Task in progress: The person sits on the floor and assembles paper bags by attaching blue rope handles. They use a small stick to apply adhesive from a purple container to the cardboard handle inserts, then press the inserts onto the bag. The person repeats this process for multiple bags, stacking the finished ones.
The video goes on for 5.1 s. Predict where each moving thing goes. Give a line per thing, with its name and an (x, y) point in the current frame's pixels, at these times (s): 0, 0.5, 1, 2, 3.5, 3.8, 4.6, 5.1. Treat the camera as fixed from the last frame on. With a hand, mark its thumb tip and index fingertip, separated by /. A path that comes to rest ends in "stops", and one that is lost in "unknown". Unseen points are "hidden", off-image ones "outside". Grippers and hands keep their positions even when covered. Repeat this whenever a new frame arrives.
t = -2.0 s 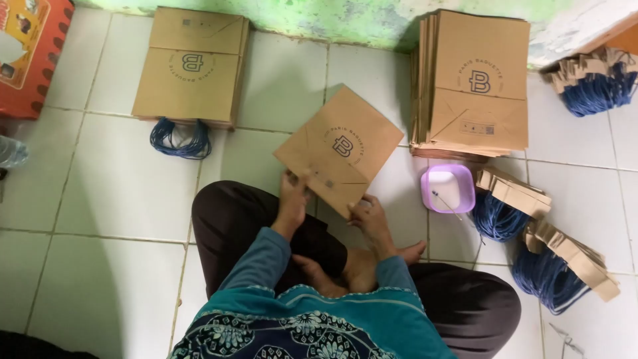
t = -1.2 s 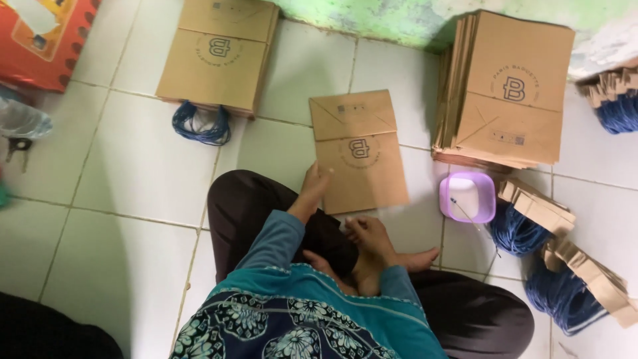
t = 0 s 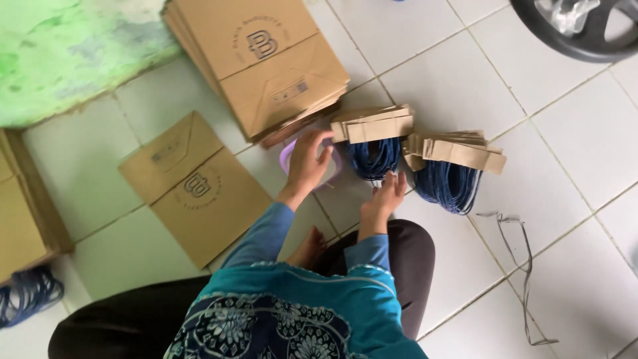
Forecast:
blue rope handle with cardboard insert: hidden hidden hidden (243, 246) (235, 239) (239, 235) (238, 229) (232, 235)
small wooden glue stick: (318, 177) (318, 177) (318, 177) (318, 177) (320, 177) (311, 182) (237, 253) (239, 248)
left hand: (330, 149)/(333, 133) (352, 138)/(352, 119) (349, 136)/(349, 112) (220, 264)/(228, 260) (231, 251)/(227, 232) (233, 250)/(234, 233) (234, 247)/(231, 233) (228, 248)/(225, 233)
right hand: (389, 172)/(404, 173) (388, 169)/(399, 164) (395, 158)/(398, 153) (279, 238)/(284, 214) (330, 182)/(330, 179) (324, 189)/(320, 184) (259, 261)/(256, 254) (258, 259)/(256, 250)

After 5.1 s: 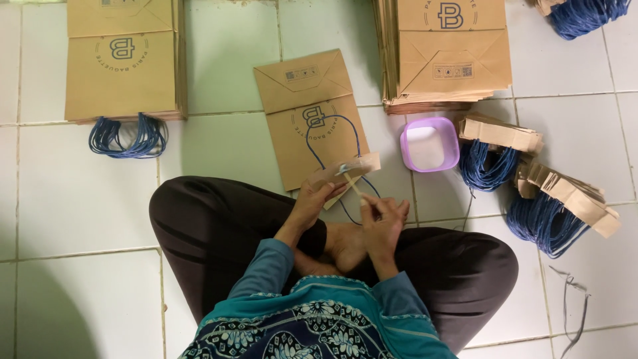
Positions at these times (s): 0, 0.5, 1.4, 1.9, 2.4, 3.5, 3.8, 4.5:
small wooden glue stick: (354, 183) (383, 174) (383, 173) (384, 172) (366, 179) (355, 186) (385, 178) (375, 178)
right hand: (363, 202)/(366, 193) (394, 194)/(393, 186) (391, 194)/(390, 187) (395, 194)/(394, 186) (379, 199)/(379, 191) (369, 204)/(368, 196) (396, 198)/(395, 190) (386, 198)/(383, 188)

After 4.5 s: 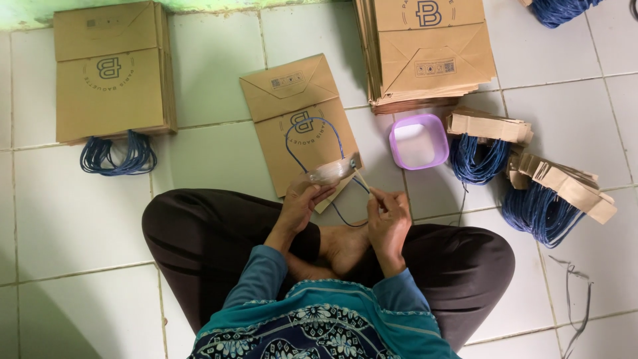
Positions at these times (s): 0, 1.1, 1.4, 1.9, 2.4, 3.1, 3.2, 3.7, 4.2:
small wooden glue stick: (363, 179) (371, 179) (350, 188) (360, 185) (363, 185) (348, 186) stops
left hand: (322, 184)/(324, 181) (322, 187)/(323, 181) (321, 185)/(324, 172) (316, 187)/(329, 172) (314, 184)/(329, 174) (296, 171)/(326, 160) (298, 170)/(327, 161) (305, 171)/(327, 164) (308, 173)/(328, 164)
right hand: (375, 199)/(372, 189) (383, 197)/(381, 189) (361, 207)/(359, 198) (371, 205)/(369, 196) (375, 203)/(374, 194) (361, 205)/(358, 197) stops

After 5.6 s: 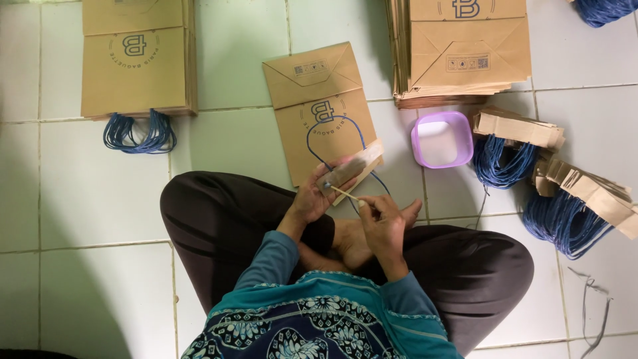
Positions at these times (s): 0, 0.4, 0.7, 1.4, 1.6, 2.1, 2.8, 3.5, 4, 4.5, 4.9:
small wooden glue stick: (343, 191) (339, 191) (350, 189) (342, 191) (341, 190) (360, 183) (361, 187) (351, 193) (381, 179) (379, 176) (351, 190)
left hand: (322, 162)/(340, 159) (320, 160)/(344, 158) (314, 157)/(346, 159) (316, 157)/(349, 160) (315, 158)/(348, 162) (314, 154)/(342, 164) (323, 157)/(335, 164) (320, 159)/(329, 165) (322, 160)/(330, 168) (325, 161)/(332, 171) (326, 162)/(333, 171)
right hand: (358, 199)/(357, 195) (357, 204)/(354, 198) (365, 200)/(363, 195) (364, 200)/(357, 194) (358, 199)/(351, 192) (375, 197)/(372, 193) (370, 202)/(369, 196) (365, 207)/(362, 201) (396, 197)/(394, 188) (394, 195)/(394, 187) (385, 198)/(386, 190)

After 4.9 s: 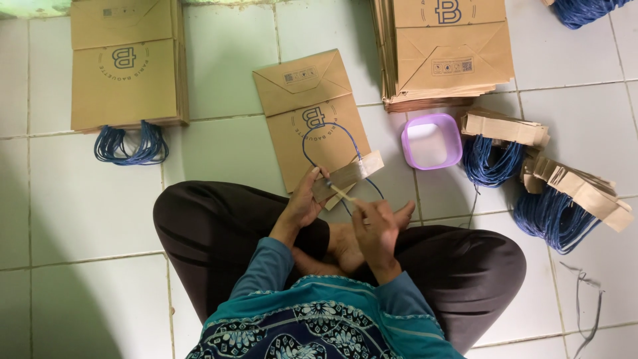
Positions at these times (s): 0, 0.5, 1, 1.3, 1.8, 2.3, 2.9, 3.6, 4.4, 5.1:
brown paper bag: (312, 120) (312, 120) (312, 120) (312, 120) (312, 120) (312, 120) (312, 120) (312, 120) (312, 120) (308, 101)
blue rope handle with cardboard insert: (348, 177) (348, 177) (346, 177) (341, 176) (347, 178) (343, 173) (315, 164) (337, 182) (435, 133) (322, 173)
small wooden glue stick: (342, 193) (352, 190) (435, 152) (429, 152) stops
left hand: (317, 167)/(324, 176) (317, 167)/(324, 177) (315, 168)/(324, 178) (311, 164)/(325, 173) (311, 168)/(332, 177) (318, 167)/(331, 175) (278, 153)/(304, 162) (287, 159)/(315, 179) (330, 188)/(332, 159) (318, 147)/(317, 145)
right hand: (376, 200)/(376, 192) (362, 204)/(361, 195) (446, 169)/(447, 165) (427, 162)/(438, 152) (317, 197)/(317, 177) (338, 191)/(328, 175) (329, 199)/(350, 177) (377, 185)/(381, 180) (434, 163)/(445, 153) (351, 183)/(353, 179)

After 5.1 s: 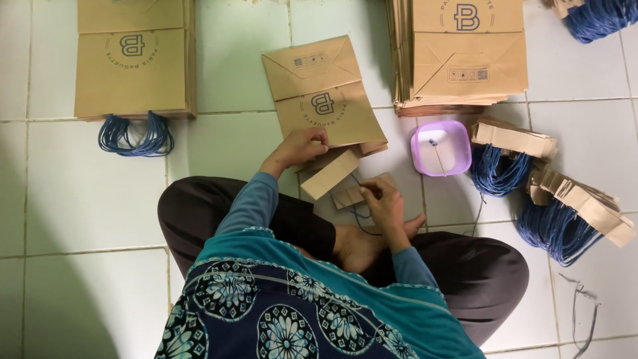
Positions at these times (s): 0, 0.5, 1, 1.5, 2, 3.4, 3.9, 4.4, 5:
blue rope handle with cardboard insert: (330, 175) (348, 158) stops
right hand: (359, 187)/(361, 182) (380, 177)/(378, 169) (366, 173)/(362, 167) (365, 174)/(361, 167) (365, 173)/(359, 167) (332, 187)/(328, 177) (333, 187)/(328, 177) (332, 187)/(328, 176) (329, 178)/(336, 158)

